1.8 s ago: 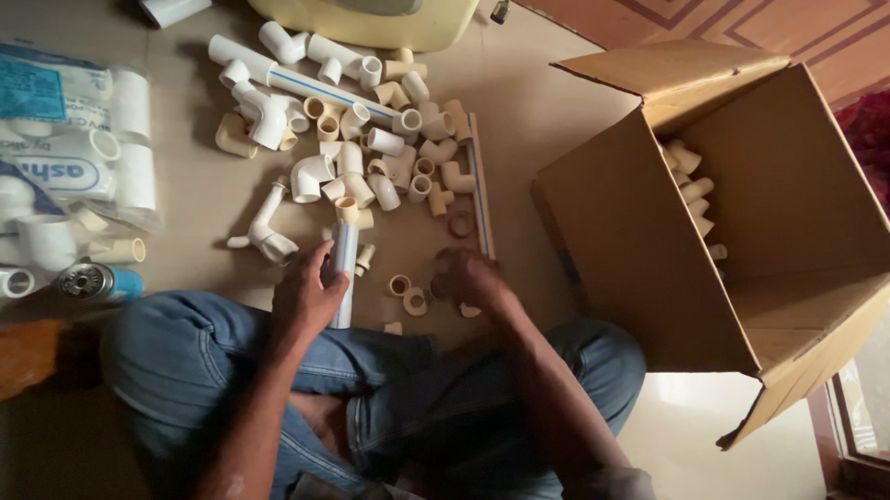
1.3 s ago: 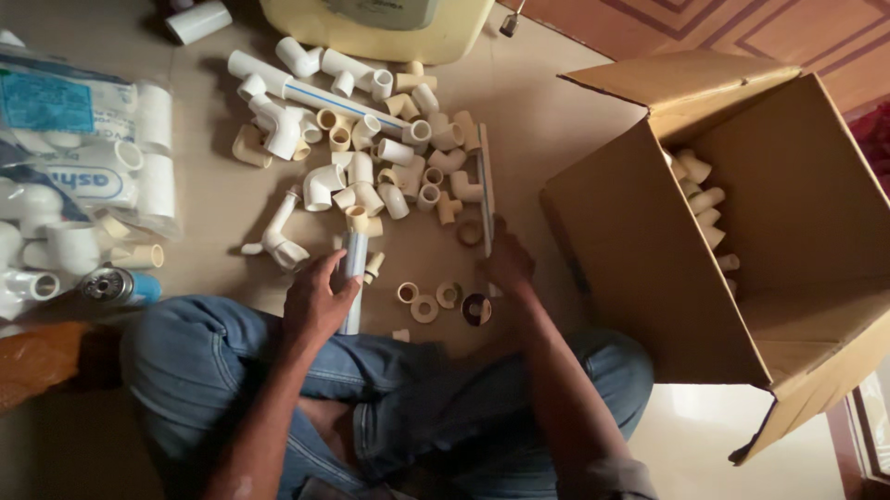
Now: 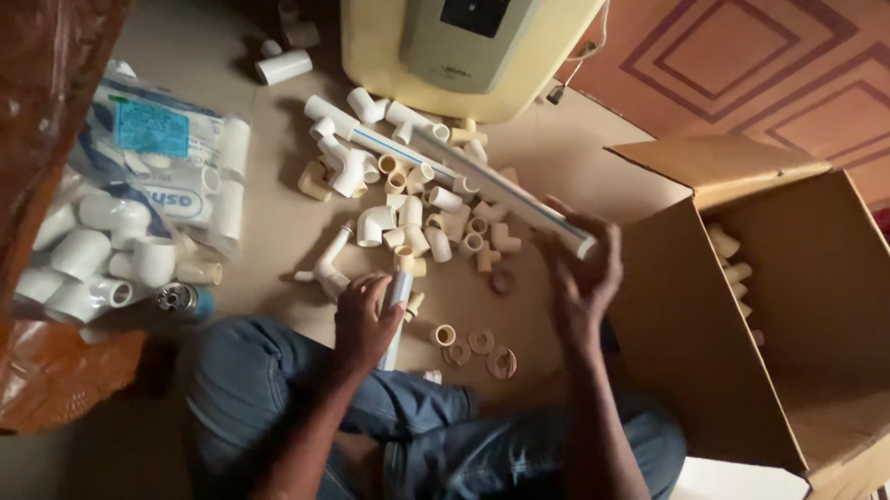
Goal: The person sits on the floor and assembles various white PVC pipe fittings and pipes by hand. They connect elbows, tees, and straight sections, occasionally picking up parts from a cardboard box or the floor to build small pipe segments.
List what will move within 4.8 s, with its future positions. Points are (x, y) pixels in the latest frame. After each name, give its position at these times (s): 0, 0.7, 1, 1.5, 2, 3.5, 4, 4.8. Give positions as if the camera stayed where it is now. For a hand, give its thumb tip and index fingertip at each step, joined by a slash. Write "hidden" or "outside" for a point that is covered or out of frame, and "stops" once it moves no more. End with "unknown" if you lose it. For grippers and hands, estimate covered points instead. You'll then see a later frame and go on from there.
long white pipe with blue stripe: (501, 190) outside outside (306, 9) (344, 4) (306, 75) (348, 46) (437, 79)
blue-striped pipe with end socket: (382, 144) (382, 144) (382, 144) (382, 144) (382, 144) (366, 177) stops
white tee fitting: (282, 65) (282, 65) (282, 65) (263, 102) (275, 99) (281, 137) (277, 130) (277, 130)
white straight coupler: (300, 33) (300, 33) (300, 33) (300, 33) (300, 33) (300, 33) (316, 129) (312, 150)
left hand: (402, 304)/(388, 277) (406, 288)/(400, 277) (408, 289)/(404, 276) (409, 286)/(402, 274) (412, 283)/(405, 270) (411, 284)/(407, 275) (409, 283)/(404, 275) (394, 276)/(390, 267)
right hand: (548, 232)/(570, 217) (326, 2)/outside outside outside outside (290, 10)/(307, 2) outside (485, 56)/(503, 41)

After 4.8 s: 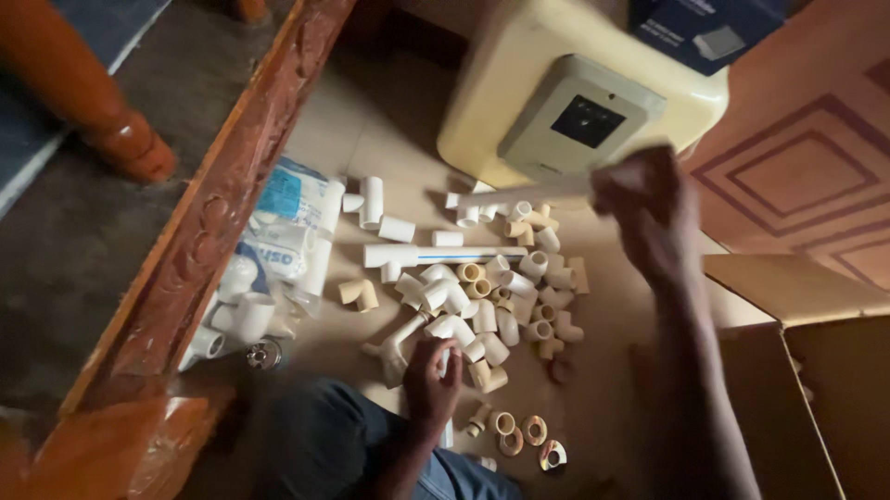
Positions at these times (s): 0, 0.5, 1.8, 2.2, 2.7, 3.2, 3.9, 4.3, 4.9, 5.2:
long white pipe with blue stripe: (549, 192) (668, 410) (633, 371) (587, 369) (570, 371) (560, 372) (558, 365) (546, 351) (501, 381) (489, 394)
short white coupler: (448, 239) (448, 239) (450, 374) (443, 372) (443, 389) (438, 388) (443, 383) (442, 379) (396, 380) (396, 377)
left hand: (456, 351)/(453, 342) (435, 331)/(431, 319) (448, 384)/(450, 351) (448, 385)/(444, 350) (458, 394)/(444, 376) (443, 384)/(439, 372) (457, 388)/(445, 369) (454, 394)/(440, 374) (384, 395)/(384, 379) (383, 373)/(385, 367)
right hand: (603, 183)/(621, 171) (744, 412)/(772, 394) (748, 394)/(738, 377) (688, 374)/(677, 363) (663, 359)/(655, 357) (643, 357)/(637, 360) (635, 348)/(653, 344) (567, 361)/(599, 327) (539, 387)/(548, 369) (517, 405)/(528, 391)

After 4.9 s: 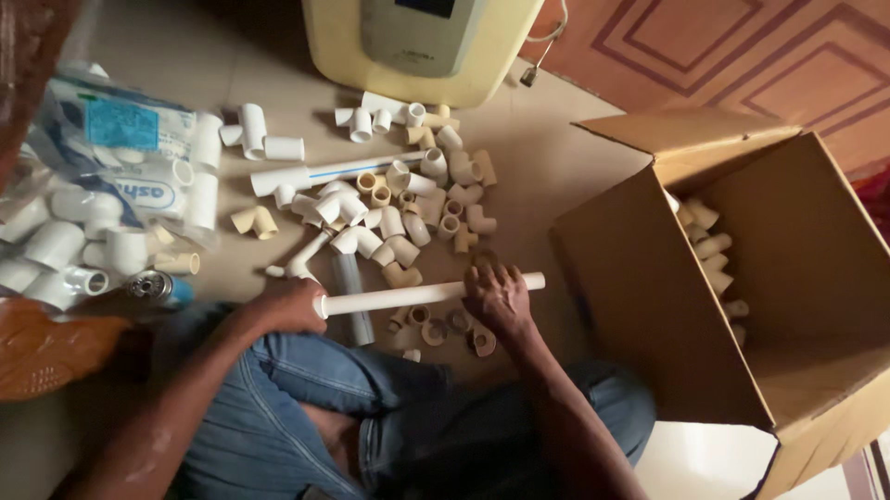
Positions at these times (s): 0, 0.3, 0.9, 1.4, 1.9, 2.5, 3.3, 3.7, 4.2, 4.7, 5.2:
long white pipe with blue stripe: (431, 293) (423, 308) (383, 310) (369, 321) (327, 393) (316, 345) (489, 243) (496, 285) (487, 300) (483, 330) (483, 259)
short white coupler: (321, 307) (316, 301) (300, 268) (274, 236) (237, 287) (233, 283) (314, 286) (348, 298) (355, 313) (353, 311) (351, 303)
left hand: (318, 325)/(319, 313) (310, 304)/(311, 298) (299, 267)/(303, 246) (263, 257)/(269, 214) (215, 258)/(231, 253) (234, 247)/(224, 261) (333, 284)/(325, 278) (365, 305)/(351, 289) (361, 311)/(353, 308) (360, 315)/(352, 306) (370, 309)/(352, 300)
right hand: (470, 292)/(473, 272) (456, 316)/(464, 301) (422, 356)/(425, 341) (398, 379)/(393, 383) (338, 458)/(357, 465) (347, 404)/(354, 386) (449, 292)/(447, 300) (456, 286)/(435, 294) (416, 311)/(411, 314) (405, 322)/(408, 315) (434, 321)/(430, 307)

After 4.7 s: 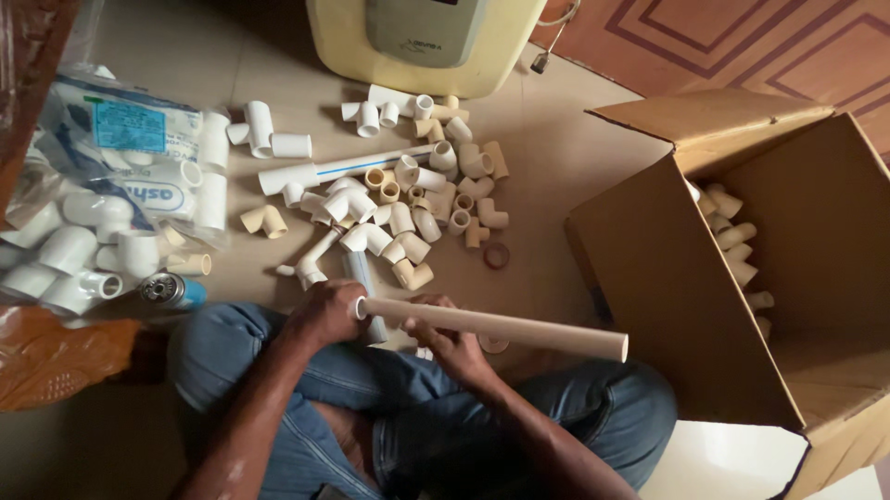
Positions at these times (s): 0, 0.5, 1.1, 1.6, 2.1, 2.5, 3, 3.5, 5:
long white pipe with blue stripe: (494, 326) (492, 253) (393, 254) (399, 254) (476, 236) (393, 253) (398, 253) (518, 229) (538, 234)
short white coupler: (360, 308) (358, 300) (391, 318) (394, 315) (382, 315) (393, 316) (388, 315) (381, 314) (333, 265)
left hand: (368, 312)/(359, 304) (378, 306)/(359, 297) (392, 318)/(395, 308) (398, 318)/(393, 308) (400, 312)/(386, 300) (393, 319)/(397, 302) (404, 312)/(393, 301) (415, 325)/(388, 295) (355, 272)/(332, 250)
right hand: (413, 320)/(416, 312) (442, 318)/(439, 303) (401, 334)/(407, 327) (406, 326)/(412, 327) (447, 307)/(449, 303) (403, 334)/(407, 326) (410, 321)/(417, 317) (486, 269)/(483, 278) (536, 278)/(541, 248)

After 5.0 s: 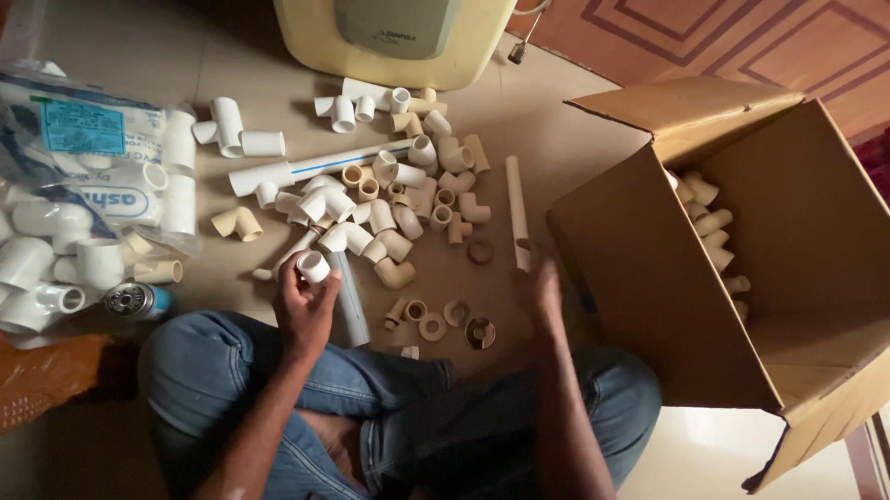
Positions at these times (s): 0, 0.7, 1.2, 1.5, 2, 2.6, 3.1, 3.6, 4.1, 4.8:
long white pipe with blue stripe: (519, 229) (490, 243) (495, 249) stops
short white coupler: (313, 267) (314, 268) (333, 287) (389, 361) (430, 380) (437, 395) (438, 392) (429, 390) (420, 391) (361, 289)
left hand: (336, 273)/(311, 251) (330, 270)/(305, 247) (355, 293)/(336, 282) (397, 377)/(388, 326) (443, 400)/(428, 353) (425, 417)/(420, 389) (423, 395)/(421, 389) (412, 392)/(413, 389) (413, 400)/(429, 374) (374, 288)/(376, 286)
right hand: (518, 273)/(521, 242) (481, 270)/(484, 263) (368, 376)/(376, 367) (405, 417)/(422, 390) (414, 491)/(450, 488) (406, 494)/(446, 484) (425, 448)/(451, 440) (439, 439)/(450, 420) (429, 434)/(435, 416) (435, 302)/(442, 281)

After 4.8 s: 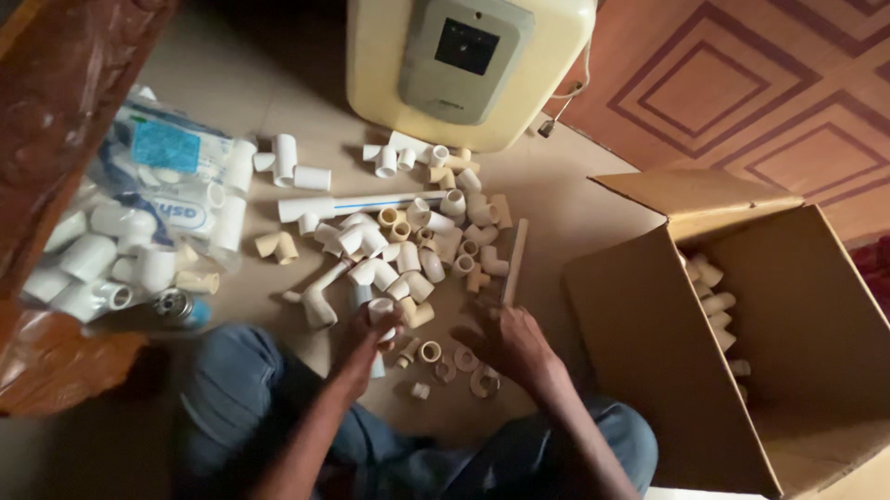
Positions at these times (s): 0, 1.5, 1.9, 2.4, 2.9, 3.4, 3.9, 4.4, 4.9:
short white coupler: (381, 314) (356, 303) (344, 305) (345, 303) (346, 303) (388, 310) (429, 311) (444, 313) (441, 317)
white elbow fitting: (362, 237) (362, 237) (362, 237) (362, 237) (362, 237) (362, 237) (362, 237) (368, 234) (405, 286)
cream elbow fitting: (416, 314) (416, 314) (406, 312) (407, 348) stops
cream elbow fitting: (413, 286) (413, 286) (404, 287) (391, 313) (404, 319) stops
left hand: (394, 315)/(394, 314) (375, 310)/(362, 291) (365, 307)/(349, 291) (365, 306)/(354, 291) (364, 307)/(353, 292) (401, 320)/(388, 290) (409, 325)/(400, 292) (374, 245)/(364, 214) (408, 308)/(411, 267)
right hand: (456, 335)/(464, 316) (432, 326)/(436, 297) (403, 318)/(404, 291) (398, 325)/(402, 308) (408, 330)/(411, 318) (402, 337)/(408, 308) (433, 320)/(437, 301) (436, 320)/(444, 308) (430, 324)/(439, 311)

